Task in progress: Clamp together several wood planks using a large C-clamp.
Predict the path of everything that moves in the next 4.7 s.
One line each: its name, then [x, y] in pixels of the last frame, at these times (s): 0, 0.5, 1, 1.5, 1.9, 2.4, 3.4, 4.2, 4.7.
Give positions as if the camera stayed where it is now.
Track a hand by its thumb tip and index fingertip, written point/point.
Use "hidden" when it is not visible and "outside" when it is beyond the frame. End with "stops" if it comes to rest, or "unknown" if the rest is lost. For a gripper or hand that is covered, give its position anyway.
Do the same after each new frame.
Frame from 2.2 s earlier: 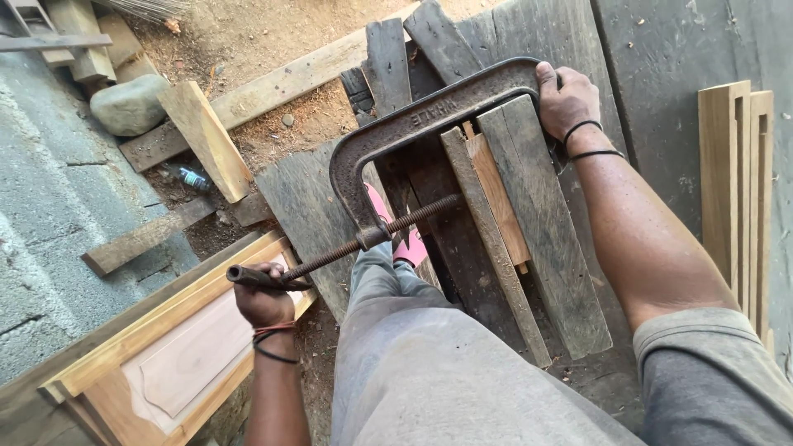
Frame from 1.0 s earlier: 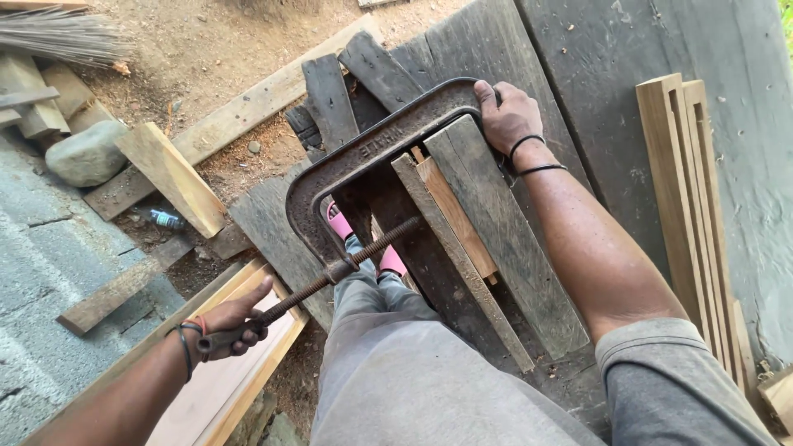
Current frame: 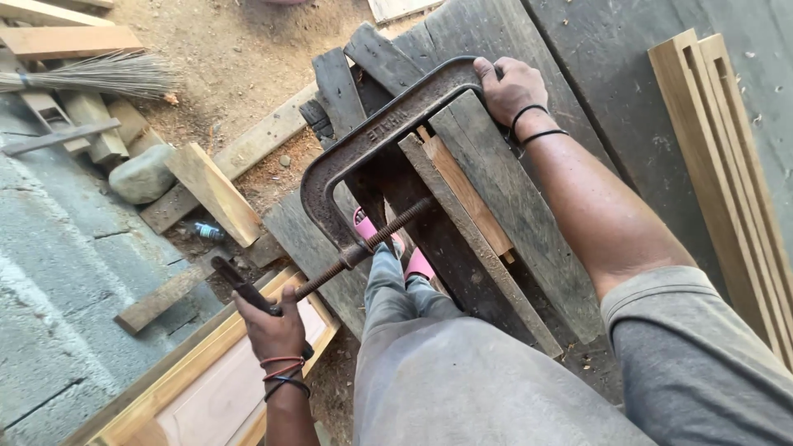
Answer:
large rusty C-clamp: [382, 128] [383, 133] [394, 141] [401, 138] [394, 150] [387, 142] [385, 104] [387, 119] [391, 96]
left hand: [291, 284]/[232, 293] [223, 330]/[250, 316] [236, 304]/[286, 332] [304, 283]/[297, 354] [317, 312]/[303, 349] [307, 316]/[292, 343] [280, 252]/[279, 294] [267, 285]/[270, 291] [245, 315]/[300, 346]
right hand: [477, 57]/[492, 79] [480, 61]/[494, 81] [484, 71]/[496, 87] [486, 63]/[501, 84] [484, 67]/[501, 89] [483, 65]/[502, 88] [497, 24]/[518, 50] [496, 38]/[511, 48] [498, 36]/[510, 40]

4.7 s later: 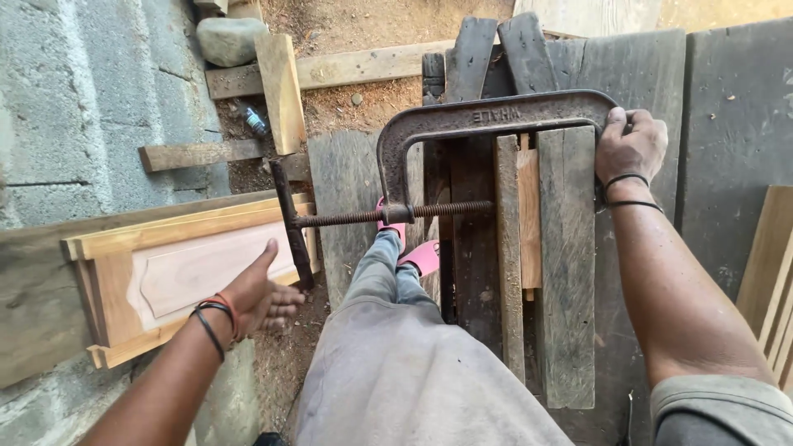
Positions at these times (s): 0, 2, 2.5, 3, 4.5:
large rusty C-clamp: [493, 116] [485, 155] [491, 148] [445, 145] [459, 103]
right hand: [616, 112]/[621, 121] [586, 134]/[590, 147] [585, 135]/[587, 151] [579, 125]/[589, 112] [570, 91]/[576, 78]

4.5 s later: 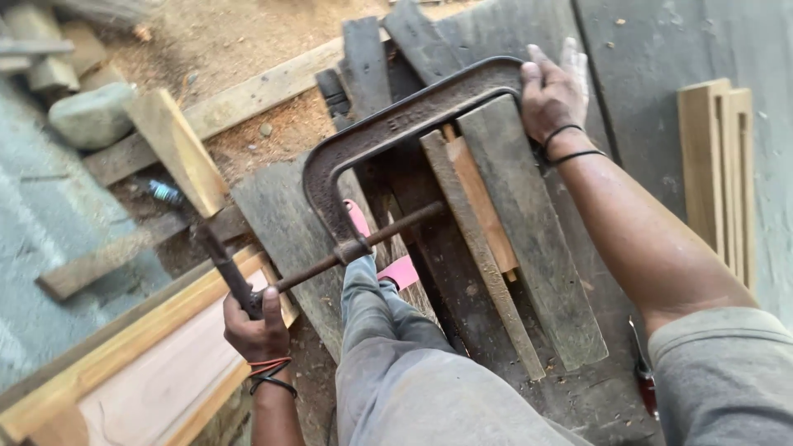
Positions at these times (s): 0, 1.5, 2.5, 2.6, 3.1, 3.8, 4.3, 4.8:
large rusty C-clamp: [406, 120] [715, 36] [642, 14] [645, 7] [647, 13] [657, 5] [659, 2] [652, 4]
stack of wood planks: [511, 235] [538, 208] [523, 182] [530, 180] [522, 185] [530, 177] [536, 177] [531, 183]
red-handled screwdriver: [643, 369] [643, 369] [643, 369] [643, 369] [643, 369] [643, 369] [643, 369] [589, 284]
left hand: [274, 286]/[253, 289] outside outside outside outside outside outside outside
right hand: [527, 66]/[530, 48] [696, 207]/[703, 202] [443, 256]/[532, 273] [449, 255]/[540, 273] [454, 256]/[540, 269] [461, 253]/[549, 267] [474, 250]/[552, 265] [591, 307]/[616, 302]

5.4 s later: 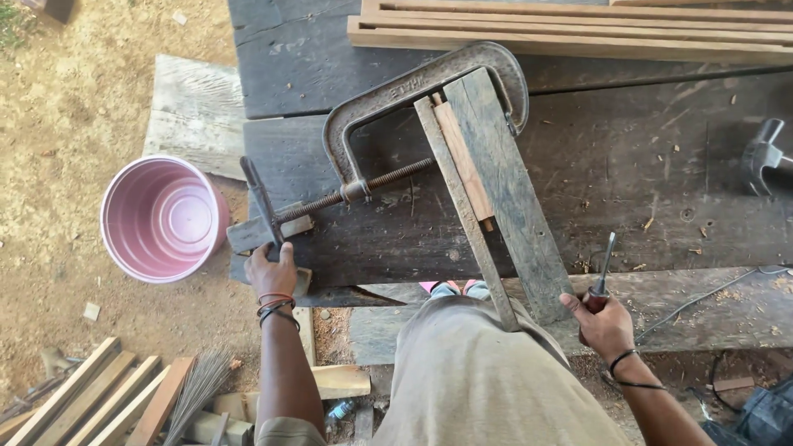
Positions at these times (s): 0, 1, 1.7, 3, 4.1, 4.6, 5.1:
stack of wood planks: [493, 192] [491, 196] [492, 195] [482, 192] [482, 192] [471, 180] [496, 182]
red-handled screwdriver: [600, 285] [590, 285] [593, 285] [654, 184] [725, 65] stops
left hand: [288, 244]/[268, 246] [291, 236]/[278, 246] [290, 235]/[275, 243] [295, 258]/[251, 252] [352, 339]/[316, 333] [422, 331]/[401, 318] [380, 331]/[372, 310]
right hand: [562, 298]/[582, 312] [559, 289]/[578, 310] [559, 291]/[581, 312] [633, 199]/[646, 201] [673, 108]/[714, 69] [534, 271]/[557, 229] [445, 197]/[520, 139]

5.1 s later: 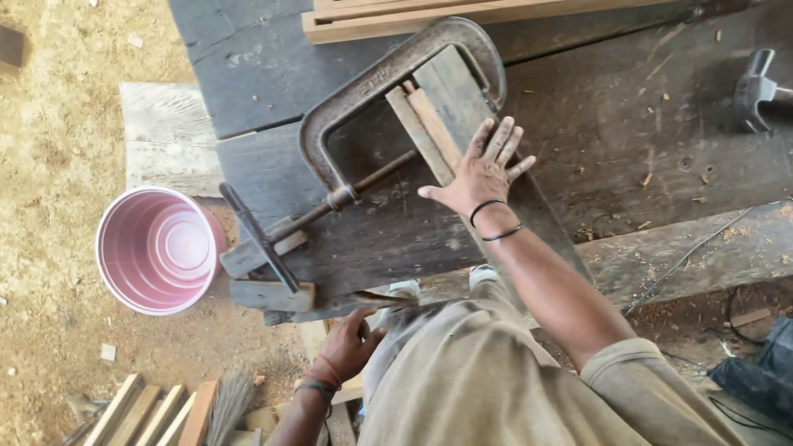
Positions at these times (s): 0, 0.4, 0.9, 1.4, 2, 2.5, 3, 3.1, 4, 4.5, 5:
large rusty C-clamp: [375, 82] [375, 82] [362, 94] [347, 93] [381, 84] [379, 90] [381, 80] [380, 79] [346, 170] [348, 246] [342, 256]
stack of wood planks: [477, 167] [478, 168] [474, 175] [472, 168] [471, 165] [470, 157] [479, 159] [481, 161] [477, 189] [473, 204] [467, 191]
left hand: [383, 333]/[373, 314] [258, 287]/[236, 254] [282, 285]/[277, 240] [269, 267]/[270, 235] [247, 236]/[282, 253] [253, 237]/[274, 261] [260, 230]/[269, 244] [262, 233]/[267, 247] [326, 368]/[334, 380] [416, 423]/[400, 414] [442, 436]/[409, 429]
right hand: [428, 191]/[494, 120] [434, 183]/[504, 112] [434, 186]/[501, 110] [446, 187]/[511, 112] [439, 183]/[503, 106] [431, 178]/[493, 101] [433, 171]/[498, 95] [432, 169]/[497, 91] [450, 218]/[450, 124] [450, 238]/[407, 167] [450, 227]/[402, 162]

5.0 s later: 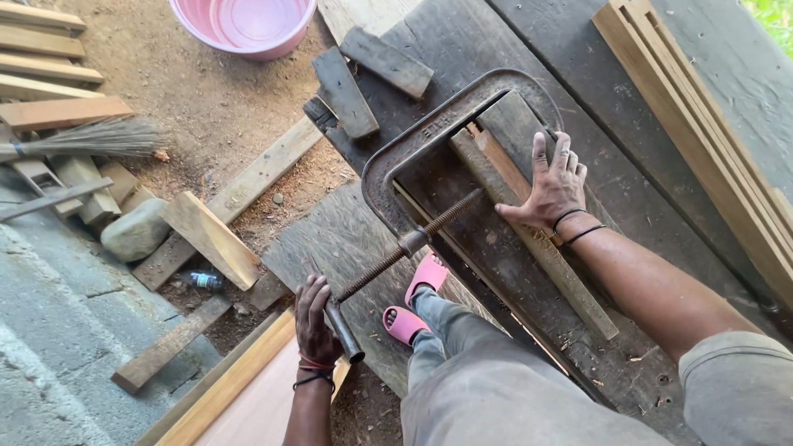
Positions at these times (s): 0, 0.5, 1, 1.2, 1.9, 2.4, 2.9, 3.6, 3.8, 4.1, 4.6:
left hand: [341, 315]/[322, 286] [347, 311]/[329, 290] [308, 286]/[335, 305] [302, 277]/[332, 304] [343, 309]/[313, 275] [314, 271]/[328, 284] [322, 267]/[301, 258] [341, 298]/[329, 284] [328, 293]/[342, 305] [316, 295]/[322, 298] [335, 284]/[338, 290]

